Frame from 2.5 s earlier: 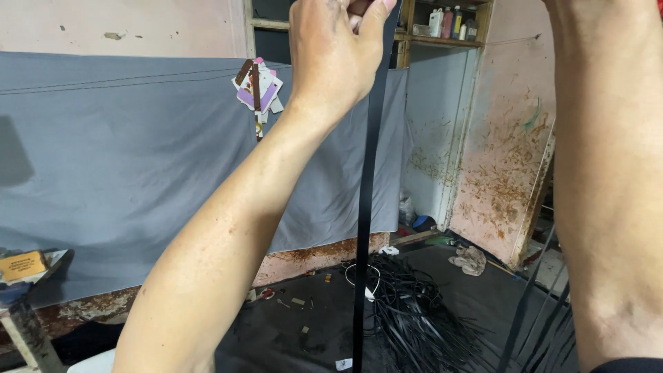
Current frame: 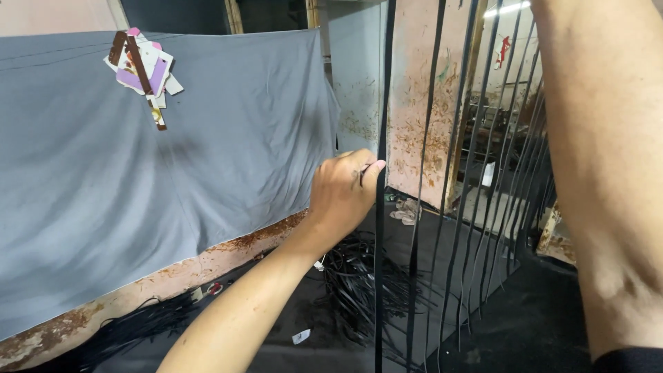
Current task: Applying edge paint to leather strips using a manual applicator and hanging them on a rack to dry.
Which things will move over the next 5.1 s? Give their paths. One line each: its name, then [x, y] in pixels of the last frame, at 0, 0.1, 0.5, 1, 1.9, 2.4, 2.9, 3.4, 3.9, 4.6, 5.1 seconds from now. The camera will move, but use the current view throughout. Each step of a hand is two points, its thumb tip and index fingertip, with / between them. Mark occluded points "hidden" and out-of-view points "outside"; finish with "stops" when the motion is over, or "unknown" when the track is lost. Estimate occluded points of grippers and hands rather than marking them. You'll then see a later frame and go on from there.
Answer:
black leather strip: [381, 176] [383, 177] [391, 187] [378, 224] hidden hidden hidden hidden hidden hidden hidden
left hand: [381, 161]/[372, 173] [383, 162]/[373, 175] [391, 166]/[380, 178] [389, 260]/[379, 274] outside outside outside outside outside outside unknown

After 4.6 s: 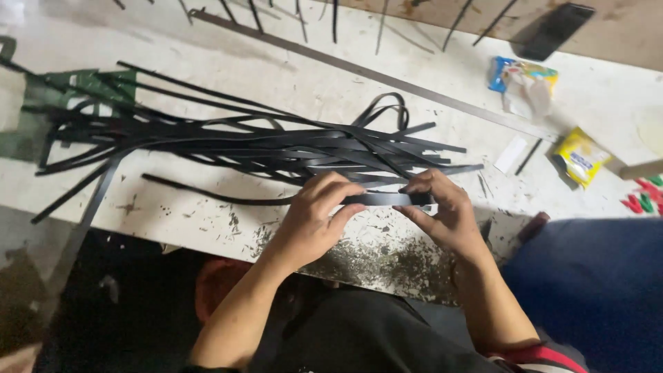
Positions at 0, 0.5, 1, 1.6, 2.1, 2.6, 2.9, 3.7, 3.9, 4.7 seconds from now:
black leather strip: [347, 199] [429, 258] [629, 323] outside outside outside outside outside outside outside
left hand: [363, 206]/[365, 191] [422, 265]/[434, 255] [633, 327]/[657, 320] outside outside outside outside outside outside outside
right hand: [396, 207]/[402, 191] [489, 286]/[504, 274] outside outside outside outside outside outside outside outside

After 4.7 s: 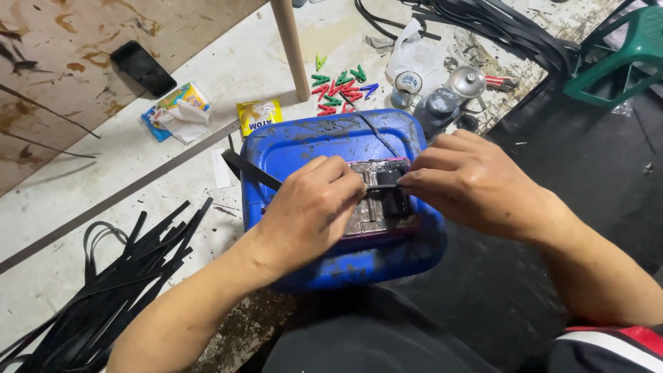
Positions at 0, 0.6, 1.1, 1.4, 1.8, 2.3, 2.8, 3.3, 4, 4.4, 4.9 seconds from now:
black leather strip: [379, 189] [386, 189] [396, 189] [392, 189] [396, 190] [403, 192] [408, 191] [397, 194] [406, 192] [407, 192] [395, 192]
left hand: [354, 196]/[350, 199] [375, 194]/[375, 198] [373, 196]/[372, 205] [376, 195]/[377, 202] [380, 196]/[380, 203] [378, 198]/[380, 206] [379, 199]/[381, 205] [381, 196]/[382, 206] stops
right hand: [407, 186]/[405, 185] [407, 188]/[403, 186] [417, 187]/[419, 191] [406, 186]/[410, 191] [410, 187]/[414, 190] [426, 191]/[431, 193] [434, 193]/[440, 193] [414, 192]/[418, 192] [429, 191]/[434, 191] [429, 191]/[435, 193] [406, 192]/[413, 194]

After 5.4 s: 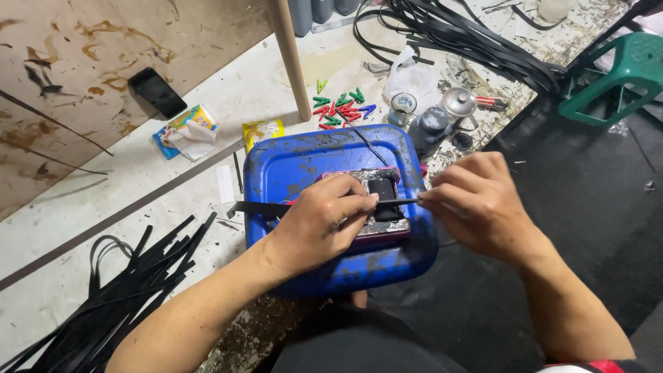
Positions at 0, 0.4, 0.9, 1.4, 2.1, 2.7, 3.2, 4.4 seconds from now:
black leather strip: [398, 202] [400, 203] [394, 202] [388, 204] [387, 206] [396, 209] [376, 200] [388, 203]
left hand: [370, 209]/[375, 213] [370, 209]/[375, 213] [371, 206]/[376, 212] [372, 207]/[377, 213] [374, 207]/[378, 215] [374, 207]/[378, 213] [354, 203]/[358, 203] [365, 207]/[369, 212]
right hand: [420, 200]/[424, 202] [424, 198]/[426, 201] [415, 201]/[420, 204] [400, 201]/[404, 204] [396, 206]/[403, 205] [409, 205]/[415, 200] [388, 196]/[396, 195] [405, 197]/[409, 201]

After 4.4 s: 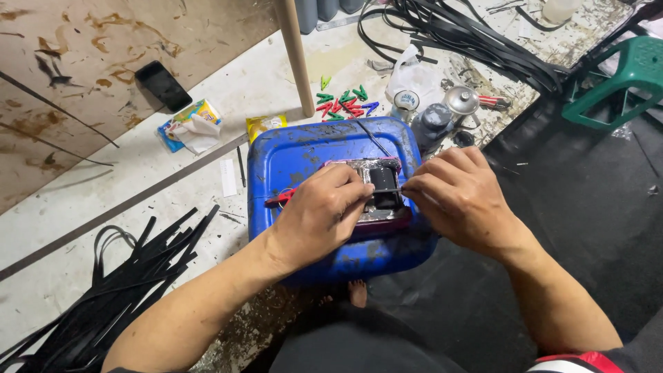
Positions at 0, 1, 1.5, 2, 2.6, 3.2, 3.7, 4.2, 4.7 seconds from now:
black leather strip: [390, 191] [461, 245] [472, 246] [480, 256] [469, 262] [459, 271] [469, 306] [453, 287] [429, 347]
left hand: [367, 194]/[370, 199] [381, 192]/[388, 196] [393, 187]/[399, 188] [412, 181]/[411, 186] [407, 183]/[420, 183] [417, 189]/[425, 186] [405, 230]/[401, 224] [430, 290]/[428, 296] [419, 359]/[420, 367]
right hand: [406, 185]/[409, 189] [454, 183]/[456, 186] [469, 183]/[475, 186] [500, 167]/[511, 193] [487, 174]/[497, 198] [473, 192]/[484, 211] [506, 240]/[538, 272] [473, 301]/[478, 303] [450, 357]/[464, 351]

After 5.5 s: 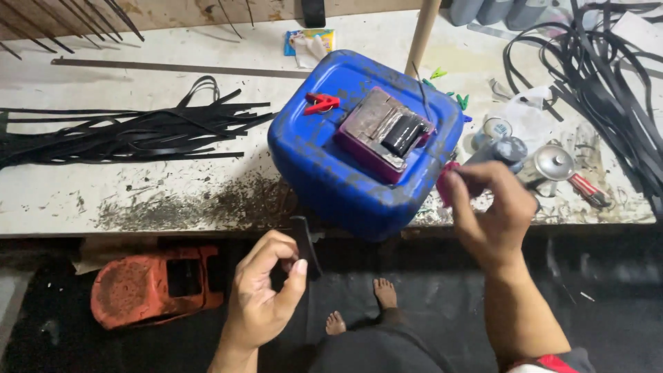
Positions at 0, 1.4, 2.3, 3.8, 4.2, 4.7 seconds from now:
black leather strip: [306, 247] [363, 234] [368, 234] [375, 238] stops
thin metal paint stick: [422, 91] [442, 132] [440, 141] [421, 156] [417, 153] [440, 134]
left hand: [301, 259]/[295, 272] [366, 244]/[360, 255] [371, 242]/[366, 251] [377, 247]/[369, 255] [372, 252]/[364, 259] [376, 250]/[369, 258]
right hand: [448, 173]/[452, 179] [476, 153]/[465, 145] [464, 169]/[462, 162] [436, 189]/[437, 190] [434, 182]/[435, 181] [467, 162]/[464, 161]

